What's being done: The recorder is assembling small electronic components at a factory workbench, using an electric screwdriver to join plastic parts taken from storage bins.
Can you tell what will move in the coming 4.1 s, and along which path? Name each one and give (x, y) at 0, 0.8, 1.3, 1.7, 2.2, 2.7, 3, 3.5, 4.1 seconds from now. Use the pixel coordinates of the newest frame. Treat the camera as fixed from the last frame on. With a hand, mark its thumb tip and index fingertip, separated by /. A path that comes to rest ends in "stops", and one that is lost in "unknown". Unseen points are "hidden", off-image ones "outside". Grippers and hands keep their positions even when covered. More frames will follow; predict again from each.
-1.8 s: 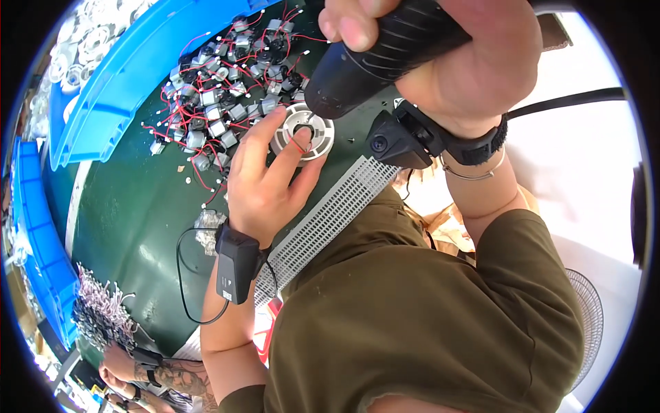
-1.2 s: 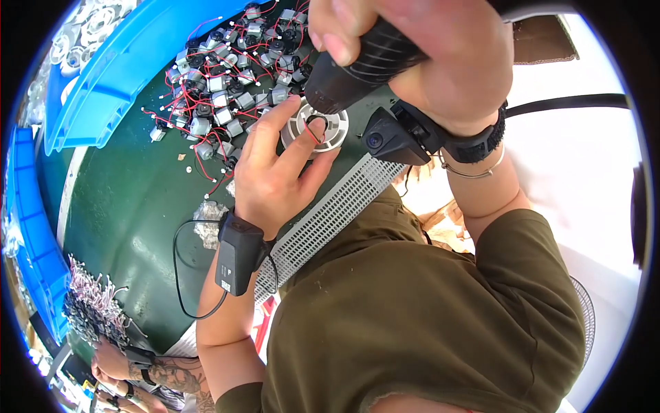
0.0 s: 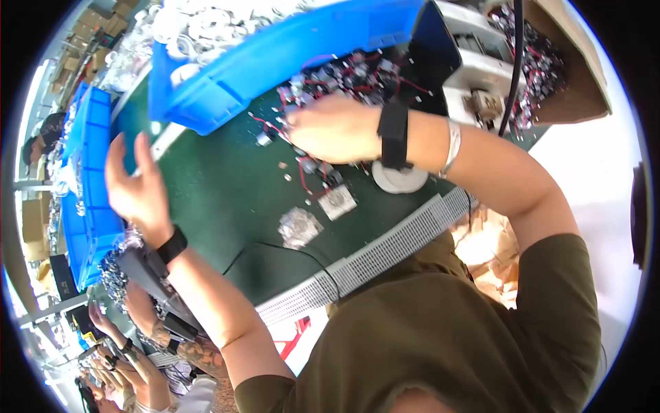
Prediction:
black electric screwdriver: hidden outside outside outside outside (483, 57) (543, 115) (513, 108) (511, 123)
round white plastic housing: (163, 197) (164, 210) (165, 220) (165, 220) (165, 220) (165, 220) (165, 220) (165, 220) hidden
round white plastic housing: hidden (244, 76) (400, 161) (396, 168) stops
small motor with red wire: hidden (420, 99) (440, 131) (409, 160) (394, 169) (396, 167) (391, 168) stops
left hand: (139, 135)/(117, 139) (267, 76)/(245, 39) (407, 187)/(412, 157) (410, 187)/(394, 135) (397, 206)/(370, 169) (395, 191)/(402, 164) (384, 193)/(396, 164) (379, 193)/(393, 166) (384, 192)/(390, 167)
right hand: (311, 145)/(304, 139) (429, 107)/(414, 68) (450, 137)/(443, 106) (418, 170)/(414, 148) (409, 50)/(437, 21) unknown

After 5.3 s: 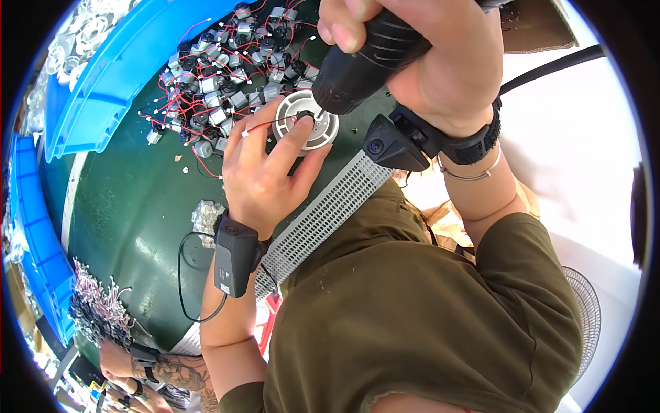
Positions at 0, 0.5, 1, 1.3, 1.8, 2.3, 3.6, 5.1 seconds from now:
black electric screwdriver: (376, 57) (378, 57) (373, 66) (365, 77) outside outside hidden hidden
round white plastic housing: (305, 121) (305, 121) (310, 120) (303, 120) (104, 178) hidden (92, 246) (92, 246)
small motor with red wire: (305, 119) (304, 119) (308, 118) (299, 120) hidden hidden (92, 246) (92, 246)
small motor with red wire: hidden hidden hidden hidden hidden hidden (324, 93) (302, 120)
left hand: (315, 148)/(306, 122) (315, 148)/(306, 122) (320, 150)/(310, 122) (319, 150)/(307, 124) (118, 185)/(105, 186) (49, 115)/(39, 111) (322, 146)/(290, 90) (315, 150)/(304, 115)
right hand: outside outside outside (368, 8)/(333, 3) unknown

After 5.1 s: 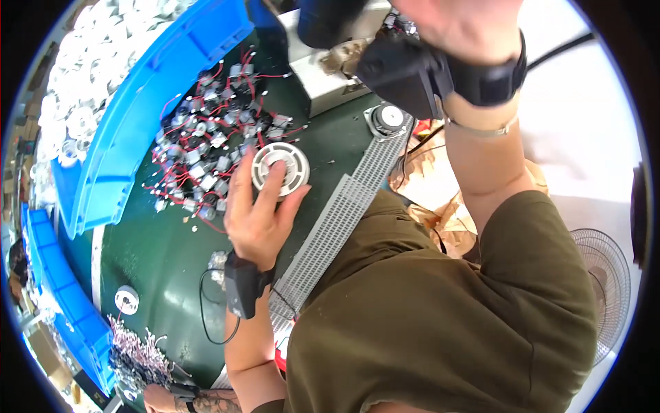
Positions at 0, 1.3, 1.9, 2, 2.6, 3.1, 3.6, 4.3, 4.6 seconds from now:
black electric screwdriver: hidden (351, 74) (329, 84) (327, 90) (319, 91) (228, 62) (160, 51) stops
round white plastic housing: (280, 169) (281, 169) (282, 167) (282, 168) (275, 172) (130, 287) stops
small motor with red wire: (279, 167) (280, 168) (283, 165) (283, 166) (276, 170) (179, 242) (131, 287) stops
left hand: (301, 188)/(280, 162) (302, 185)/(279, 168) (307, 183)/(285, 166) (307, 183)/(285, 166) (306, 186)/(279, 170) (97, 273)/(87, 282) (96, 136)/(88, 124) (109, 138)/(109, 107) (100, 127)/(84, 108)

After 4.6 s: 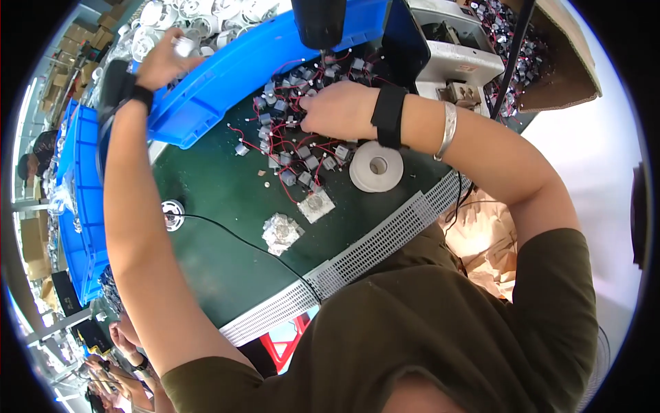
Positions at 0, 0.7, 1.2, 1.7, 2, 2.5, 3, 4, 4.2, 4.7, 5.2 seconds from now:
black electric screwdriver: (319, 19) (319, 19) (319, 19) (319, 19) hidden hidden hidden (485, 95) (501, 110) (437, 111) (435, 112)
round white plastic housing: (186, 45) (259, 192) (385, 168) (388, 170) (383, 169) (380, 174) (396, 166) (398, 165) (395, 165) (386, 170) (383, 169)
small motor with red wire: hidden (327, 107) (412, 122) (407, 165) (395, 167) (380, 173) (396, 165) (397, 163) (394, 164) (387, 169) (383, 168)
left hand: (194, 60)/(183, 35) (226, 199)/(228, 137) (385, 189)/(362, 142) (381, 190)/(357, 131) (386, 185)/(362, 140) (376, 208)/(359, 163) (369, 188)/(373, 162) (359, 190)/(366, 162) (365, 189)/(369, 164) (375, 187)/(376, 164) (377, 187)/(376, 163)
right hand: (322, 131)/(320, 126) (311, 106)/(301, 100) (393, 118)/(376, 88) (395, 172)/(383, 146) (382, 172)/(382, 155) (378, 37)/outside unknown

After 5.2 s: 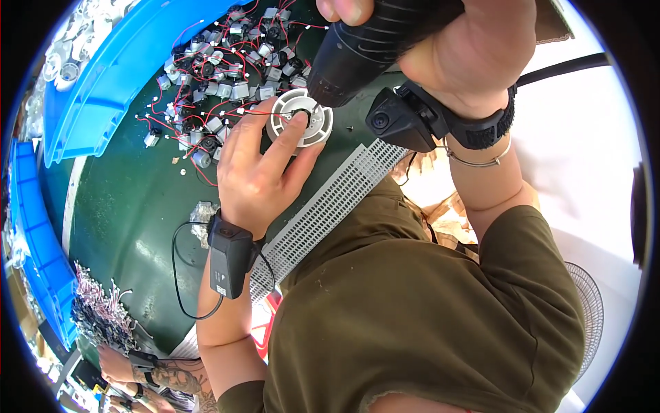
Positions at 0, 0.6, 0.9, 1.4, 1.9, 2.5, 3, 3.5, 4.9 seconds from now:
black electric screwdriver: (371, 43) (380, 46) (385, 51) (384, 47) (374, 46) (369, 53) outside hidden outside
round white plastic housing: (301, 118) (295, 120) (297, 120) (306, 118) (302, 116) (302, 117) (95, 227) (84, 257) hidden
small motor with red wire: (301, 117) (296, 119) (299, 118) (303, 116) (303, 114) (303, 115) (161, 189) (84, 257) hidden
left hand: (309, 145)/(303, 116) (312, 145)/(298, 115) (312, 130)/(303, 112) (322, 134)/(306, 101) (316, 142)/(303, 114) (321, 141)/(310, 114) (102, 217)/(90, 217) (217, 142)/(215, 139) unknown

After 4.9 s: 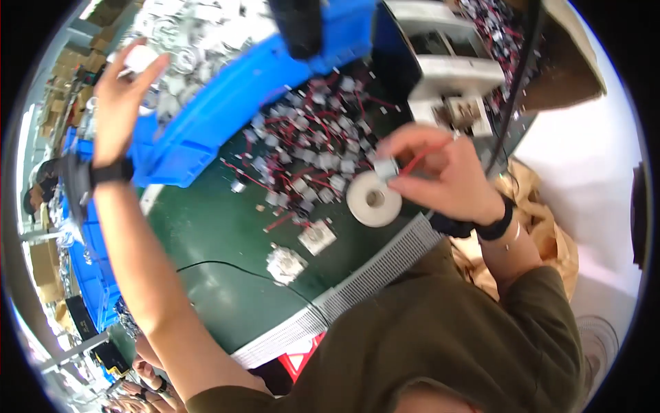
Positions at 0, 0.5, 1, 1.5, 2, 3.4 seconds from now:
black electric screwdriver: (296, 23) (296, 23) (296, 23) (296, 23) outside (512, 109)
round white plastic housing: (140, 59) (371, 197) (368, 192) (383, 192) (382, 190) (361, 199)
small motor with red wire: (387, 168) (385, 181) (374, 192) (384, 190) (383, 188) (360, 197)
left hand: (170, 70)/(152, 46) (385, 220)/(363, 170) (381, 209)/(357, 168) (391, 221)/(375, 189) (391, 213)/(387, 191) (361, 220)/(363, 197)
right hand: (393, 187)/(380, 153) (394, 192)/(381, 168) (377, 204)/(377, 189) (376, 114)/(388, 45) outside (536, 90)/(545, 51)

